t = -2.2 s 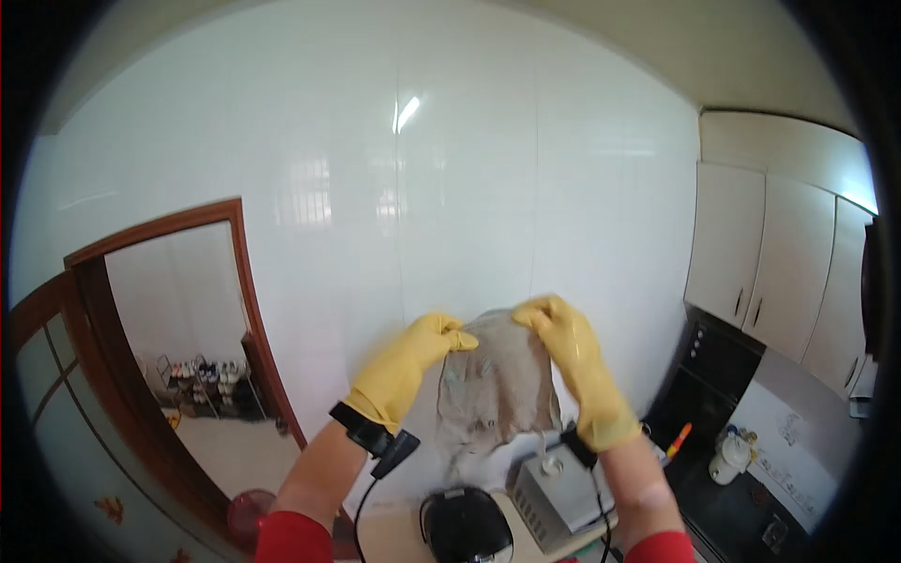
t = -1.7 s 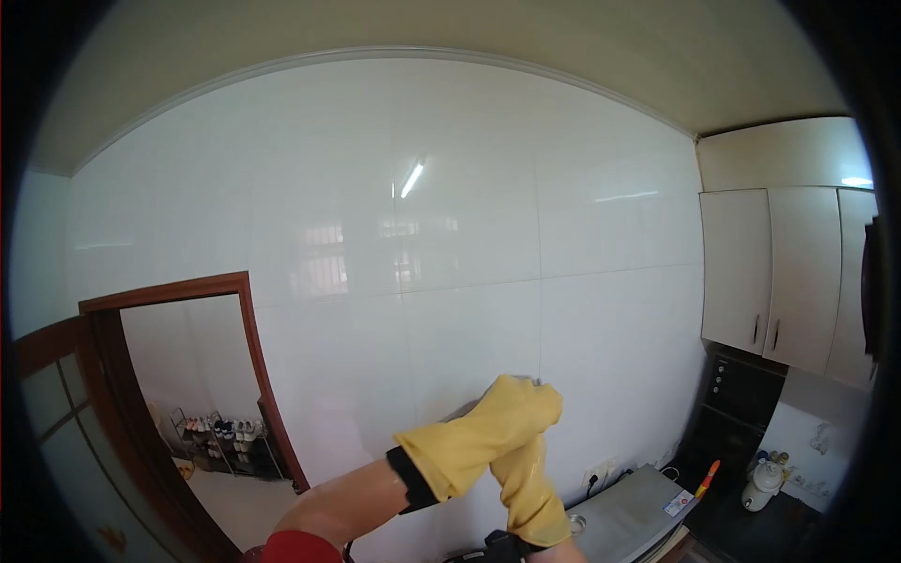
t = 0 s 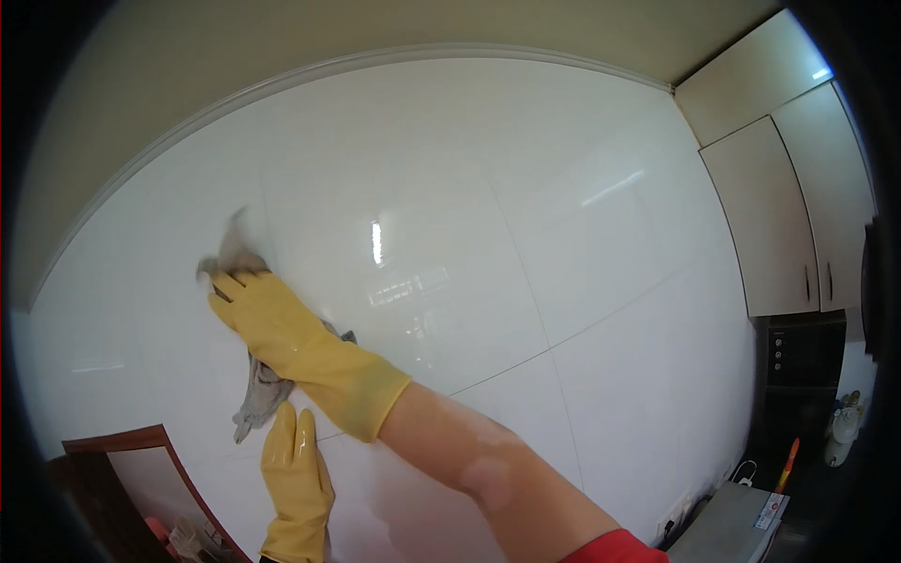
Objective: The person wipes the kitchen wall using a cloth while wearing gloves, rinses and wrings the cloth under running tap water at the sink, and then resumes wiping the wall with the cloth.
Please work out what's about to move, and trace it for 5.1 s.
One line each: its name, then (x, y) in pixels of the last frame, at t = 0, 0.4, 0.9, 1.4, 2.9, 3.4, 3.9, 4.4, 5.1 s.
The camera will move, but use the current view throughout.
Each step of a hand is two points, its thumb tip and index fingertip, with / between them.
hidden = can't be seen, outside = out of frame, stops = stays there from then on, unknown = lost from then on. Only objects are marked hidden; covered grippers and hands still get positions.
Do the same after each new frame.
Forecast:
grey cleaning cloth: (256, 317) (577, 206) (328, 123) (567, 136) (534, 127) (450, 93) (172, 270) (379, 156) (227, 233)
right hand: (232, 280)/(229, 272) (575, 160)/(574, 162) (301, 105)/(298, 109) (548, 106)/(550, 99) (523, 98)/(534, 85) (428, 78)/(428, 63) (148, 215)/(154, 200) (345, 133)/(345, 134) (199, 217)/(203, 202)

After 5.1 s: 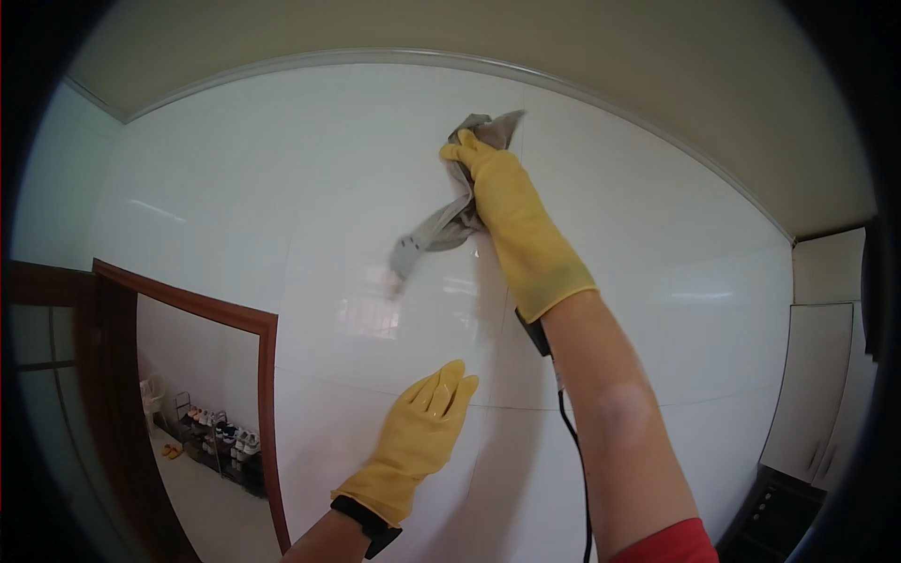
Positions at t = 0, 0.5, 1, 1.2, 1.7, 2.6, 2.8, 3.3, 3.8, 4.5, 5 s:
grey cleaning cloth: (465, 183) (498, 361) (321, 346) (344, 419) (376, 418) (328, 527) (323, 368) (314, 533) (311, 460) (309, 467) (493, 353)
left hand: (453, 404)/(466, 380) (404, 392)/(412, 374) (343, 473)/(352, 471) (233, 540)/(233, 537) unknown
right hand: (451, 153)/(448, 140) (479, 339)/(472, 320) (311, 349)/(303, 325) (325, 410)/(316, 390) (416, 431)/(399, 409) (317, 518)/(307, 509) (310, 378)/(313, 373) (303, 525)/(297, 524) (317, 471)/(320, 468) (311, 470)/(315, 466) (495, 322)/(490, 335)

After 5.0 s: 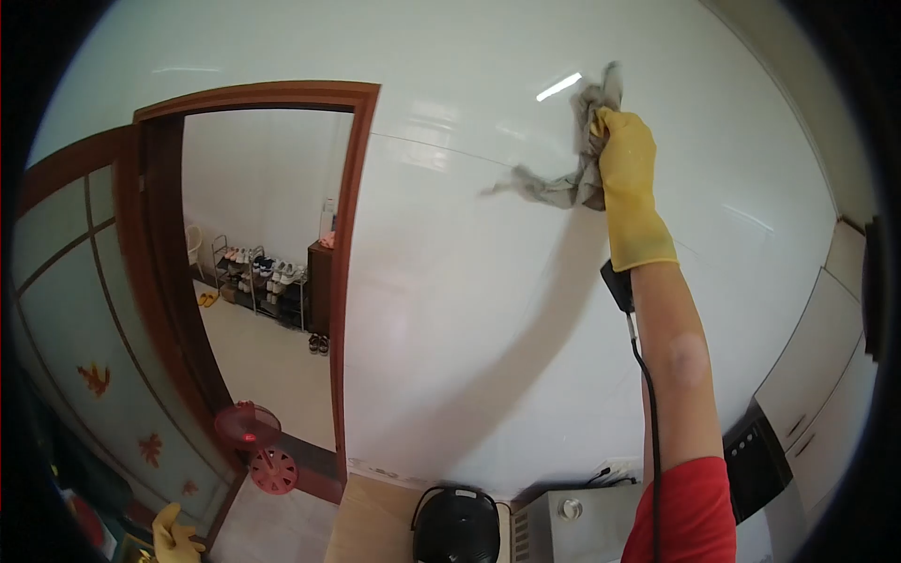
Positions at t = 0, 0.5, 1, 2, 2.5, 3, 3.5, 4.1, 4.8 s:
grey cleaning cloth: (587, 146) (478, 371) (459, 364) (456, 323) (413, 397) (411, 214) (377, 380) (365, 415) (375, 392)
left hand: (180, 525)/(177, 511) (217, 506)/(223, 494) (230, 507)/(235, 496) (221, 521)/(225, 510) (248, 516)/(254, 508) (251, 514)/(254, 504) (237, 553)/(239, 544) (286, 532)/(291, 522) (292, 529)/(297, 520)
right hand: (595, 119)/(586, 132) (484, 364)/(489, 362) (460, 360)/(467, 358) (467, 301)/(464, 299) (414, 385)/(411, 381) (420, 170)/(416, 160) (366, 344)/(373, 347) (366, 409)/(361, 406) (390, 381)/(389, 375)

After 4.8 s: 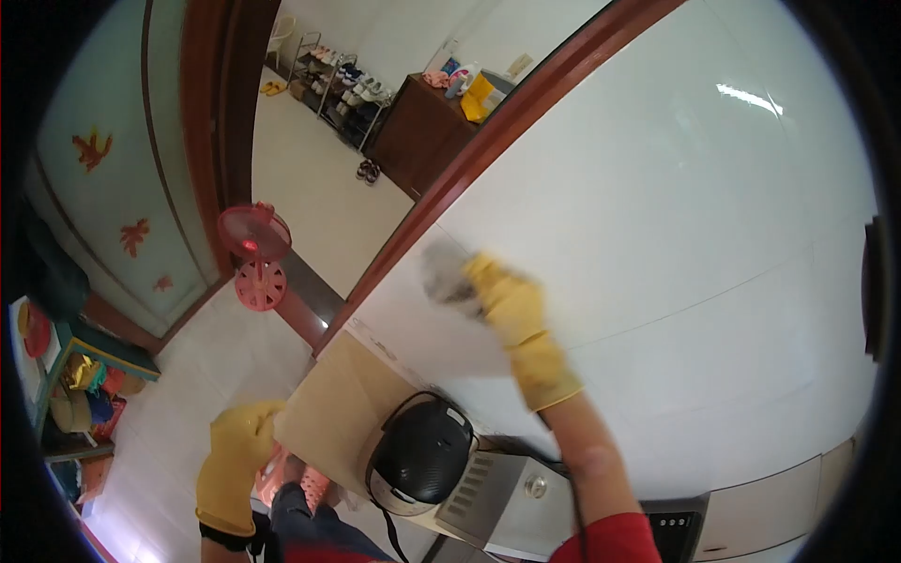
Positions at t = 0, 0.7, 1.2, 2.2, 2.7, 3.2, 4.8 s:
grey cleaning cloth: (453, 277) (554, 405) (666, 426) (788, 311) (827, 284) (821, 350) (833, 332)
left hand: (259, 413)/(270, 402) (526, 414)/(579, 389) (682, 421)/(677, 407) (765, 204)/(786, 181) (756, 200)/(782, 182) (762, 207)/(788, 185) (759, 208)/(776, 177)
right hand: (482, 274)/(483, 265) (561, 410)/(558, 369) (641, 444)/(653, 426) (809, 291)/(819, 289) (806, 266)/(822, 263) (829, 338)/(827, 345) (850, 308)/(854, 311)

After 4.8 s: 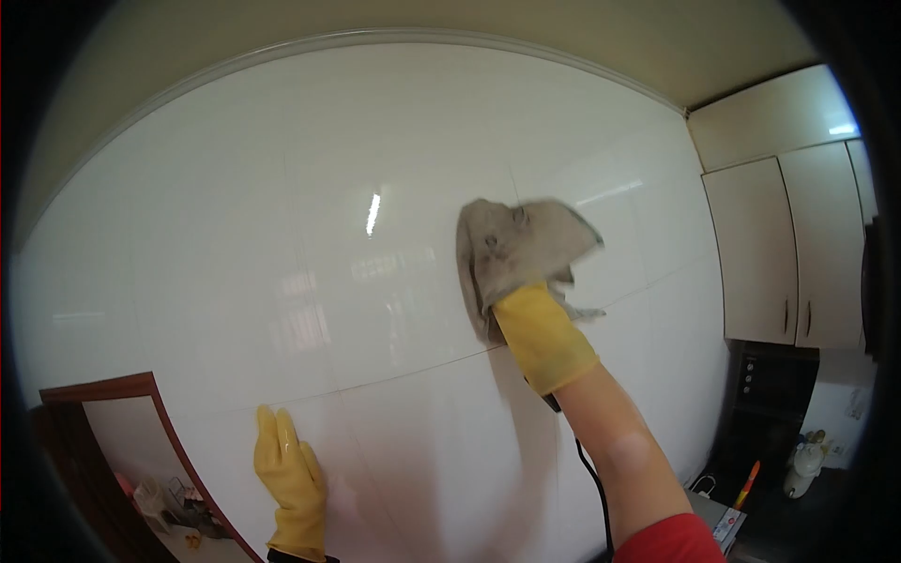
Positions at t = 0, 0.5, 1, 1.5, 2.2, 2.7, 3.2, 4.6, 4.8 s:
grey cleaning cloth: (518, 253) (517, 260) (519, 234) (513, 225) (495, 132) (144, 265) (399, 108) hidden hidden
left hand: (301, 440)/(279, 411) (302, 442)/(281, 413) (301, 444)/(281, 414) (301, 442)/(282, 413) (302, 442)/(288, 417) stops
right hand: (490, 223)/(500, 206) (497, 229)/(504, 213) (502, 215)/(510, 198) (491, 203)/(500, 184) (464, 138)/(488, 125) (136, 223)/(147, 193) (372, 105)/(391, 89) unknown

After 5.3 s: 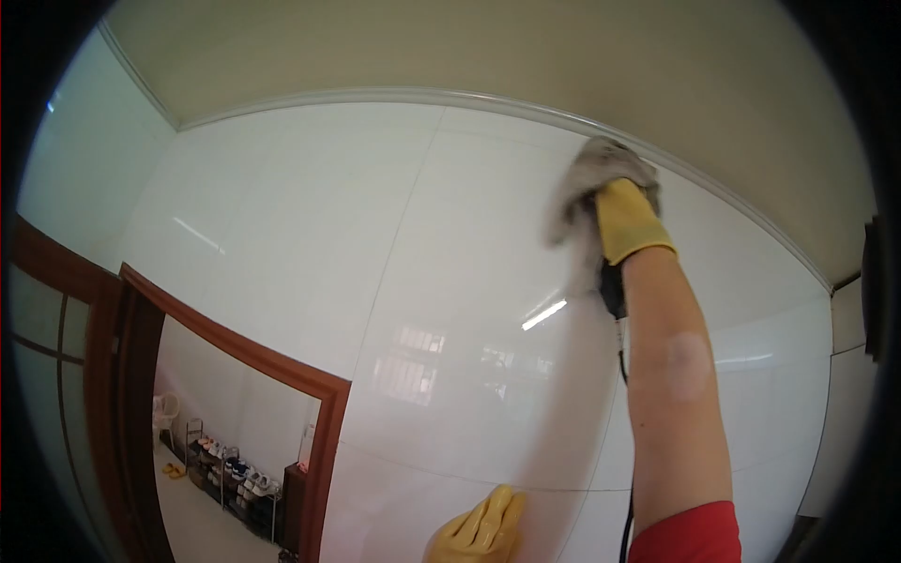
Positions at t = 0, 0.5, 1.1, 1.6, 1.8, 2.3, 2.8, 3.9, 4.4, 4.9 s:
grey cleaning cloth: (601, 180) (345, 250) (458, 263) (408, 326) (397, 508) (702, 398) (417, 455) (646, 425) (770, 453) (732, 419)
left hand: (514, 531)/(518, 498) (502, 533)/(503, 506) (515, 525)/(517, 495) (512, 527)/(515, 495) outside unknown
right hand: (587, 191)/(595, 175) (343, 225)/(366, 196) (445, 234)/(465, 215) (380, 294)/(399, 267) (354, 493)/(358, 463) (682, 408)/(701, 387) (434, 468)/(443, 442) (656, 410)/(655, 401) (768, 447)/(774, 438) (747, 399)/(744, 401)

